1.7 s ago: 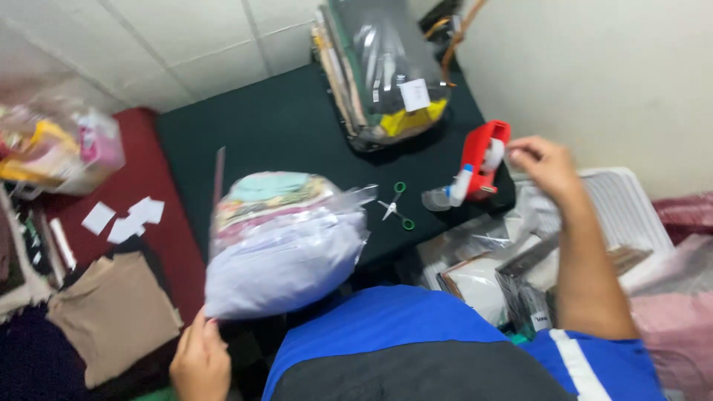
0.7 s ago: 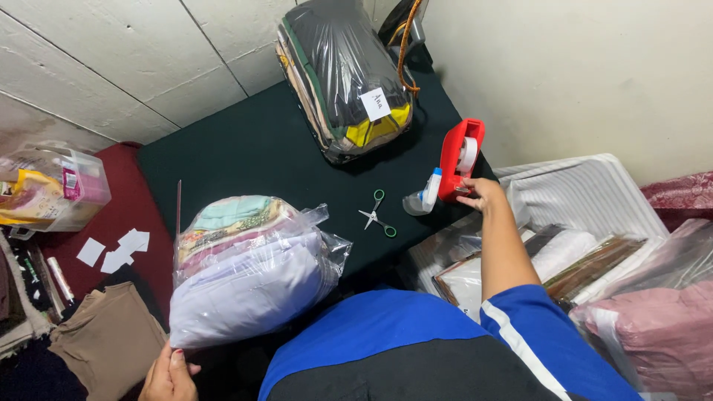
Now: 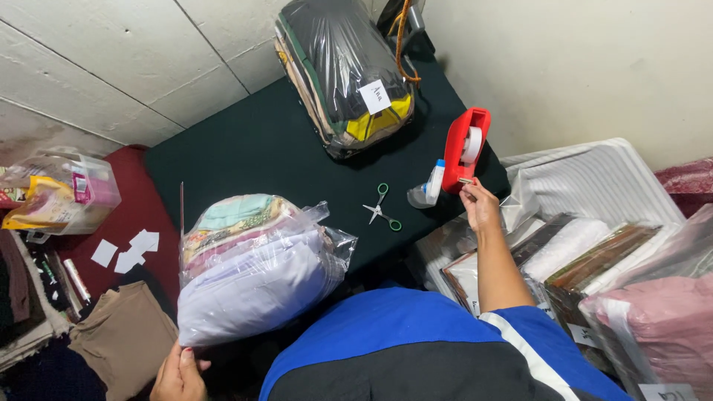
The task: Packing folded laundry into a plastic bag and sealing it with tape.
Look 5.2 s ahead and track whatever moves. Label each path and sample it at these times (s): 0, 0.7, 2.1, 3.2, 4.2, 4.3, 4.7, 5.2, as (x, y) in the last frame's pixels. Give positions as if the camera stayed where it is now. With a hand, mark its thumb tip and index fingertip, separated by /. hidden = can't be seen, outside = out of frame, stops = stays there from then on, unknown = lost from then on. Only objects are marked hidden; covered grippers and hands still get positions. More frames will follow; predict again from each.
clear plastic bag of folded pastel laundry: (258, 271) (237, 265) (184, 283) (181, 286) (169, 295) (180, 289) (164, 293) (191, 280)
metal ruler: (182, 225) (162, 239) (155, 275) (151, 277) (148, 277) (154, 282) (147, 284) (163, 275)
left hand: (185, 352)/(185, 336) (179, 347)/(175, 334) (186, 341)/(172, 328) (183, 340)/(169, 327) (179, 341)/(173, 330) (180, 339)/(175, 330) (173, 343)/(165, 334) (181, 340)/(174, 331)
right hand: (469, 185)/(469, 177) (496, 185)/(494, 191) (158, 248)/(169, 250) (164, 258)/(174, 267) (170, 262)/(164, 267) (170, 271)/(173, 269) (154, 254)/(179, 252) (176, 223)/(165, 217)

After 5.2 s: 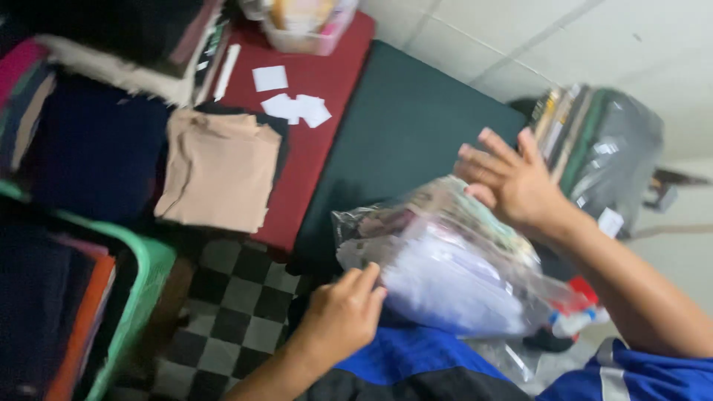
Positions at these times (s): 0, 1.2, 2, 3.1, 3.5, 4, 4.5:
clear plastic bag of folded pastel laundry: (451, 262) (383, 250) (414, 260) (409, 270) (407, 268) (420, 270) (427, 266)
metal ruler: (421, 225) (390, 167) (422, 176) (396, 223) (419, 170) (413, 177) (418, 181)
left hand: (383, 291)/(377, 273) (296, 266)/(302, 248) (329, 282)/(330, 262) (373, 300)/(364, 270) (371, 299)/(360, 269) (370, 299)/(359, 279) (373, 301)/(362, 279)
right hand: (473, 198)/(459, 178) (564, 338)/(560, 336) (553, 350)/(550, 349) (383, 206)/(379, 206) (374, 226)/(363, 217) (381, 236)/(384, 226) (398, 233)/(398, 230)

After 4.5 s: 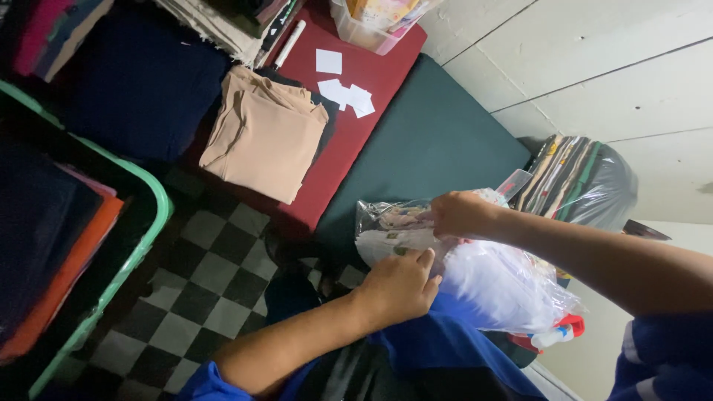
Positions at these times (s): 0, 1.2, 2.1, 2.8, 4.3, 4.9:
clear plastic bag of folded pastel laundry: (479, 265) (487, 264) (489, 277) (499, 263) (506, 265) (511, 264)
metal ruler: (510, 187) (518, 181) (524, 189) (467, 210) (472, 188) (490, 171)
left hand: (438, 283)/(425, 262) (440, 280)/(424, 268) (436, 281)/(430, 255) (430, 279)/(425, 245) (471, 247)/(471, 214) (472, 248)/(472, 216)
right hand: (444, 232)/(444, 229) (445, 238)/(429, 203) (435, 230)/(424, 195) (514, 178)/(514, 181) (510, 168)/(511, 160) (572, 139)/(567, 144)

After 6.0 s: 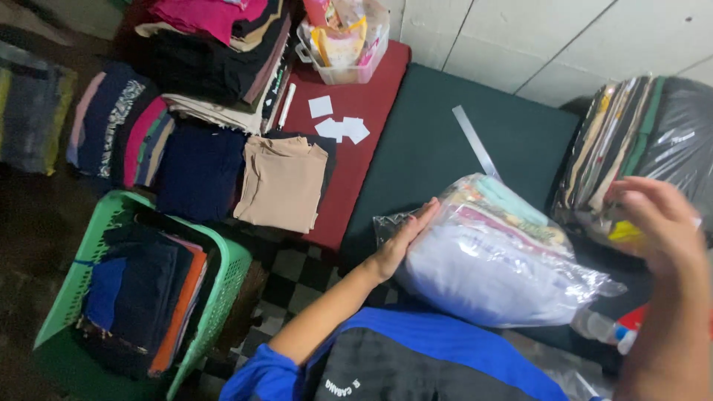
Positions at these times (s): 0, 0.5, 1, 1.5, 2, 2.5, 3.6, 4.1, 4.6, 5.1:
clear plastic bag of folded pastel laundry: (490, 252) (478, 260) (491, 281) (478, 281) (457, 272) (467, 278) (468, 270) (461, 252) (463, 260) (468, 265)
left hand: (409, 216)/(430, 202) (415, 241)/(433, 224) (436, 231)/(446, 217) (464, 209)/(470, 198) (406, 218)/(419, 215) (417, 234)/(427, 226) (411, 235)/(419, 221) (404, 196)/(408, 186) (422, 223)/(405, 179) (435, 226)/(438, 180)
right hand: (621, 201)/(615, 190) (514, 284)/(518, 263) (558, 331)/(569, 313) outside (643, 386)/(639, 383) (636, 367)/(630, 362) (617, 378)/(620, 376) (669, 382)/(665, 385) (480, 195)/(479, 167) (445, 196)/(452, 185)

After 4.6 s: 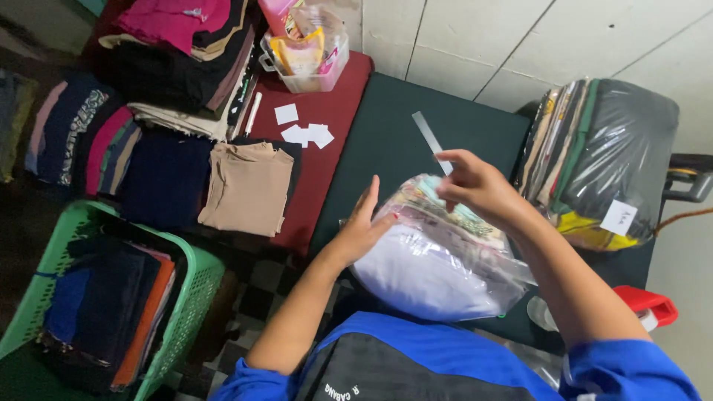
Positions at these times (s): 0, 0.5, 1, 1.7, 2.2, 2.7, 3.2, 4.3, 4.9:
clear plastic bag of folded pastel laundry: (435, 252) (438, 255) (449, 255) (450, 256) (437, 255) (434, 253) (424, 270) (398, 233) (404, 231)
left hand: (392, 219)/(374, 179) (404, 220)/(402, 176) (409, 222)/(418, 191) (406, 227)/(423, 195) (380, 200)/(399, 207) (363, 261)/(386, 264) (372, 305)/(384, 297) (314, 279)/(311, 265) (398, 238)/(385, 211)
right hand: (441, 186)/(439, 160) (412, 191)/(418, 180) (420, 205)/(438, 191) (475, 205)/(482, 200) (516, 238)/(496, 235) (473, 198)/(452, 202) (441, 176)/(424, 188) (392, 239)/(385, 219) (393, 195)/(395, 172)

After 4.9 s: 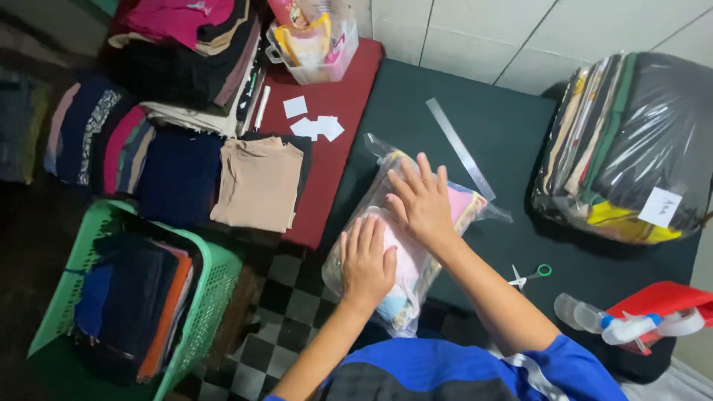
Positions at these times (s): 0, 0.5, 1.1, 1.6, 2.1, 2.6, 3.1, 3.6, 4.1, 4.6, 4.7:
clear plastic bag of folded pastel laundry: (401, 236) (406, 238) (416, 253) (418, 241) (421, 235) (421, 238) (413, 224) (408, 220) (431, 241) (443, 267) (445, 270)
left hand: (394, 245)/(380, 215) (389, 242)/(377, 214) (402, 295)/(398, 246) (387, 308)/(373, 253) (352, 307)/(352, 270) (399, 253)/(394, 217) (417, 260)/(413, 214) (409, 257)/(409, 213) (414, 256)/(429, 211) (423, 242)/(435, 222) (422, 240)/(435, 223)
right hand: (390, 197)/(392, 172) (416, 202)/(419, 176) (449, 284)/(433, 276) (464, 293)/(452, 285) (472, 346)/(470, 336) (472, 262)/(476, 244) (429, 144)/(414, 143) (425, 170)/(411, 181) (475, 223)/(453, 230) (507, 323)/(497, 304) (542, 337)/(535, 316)

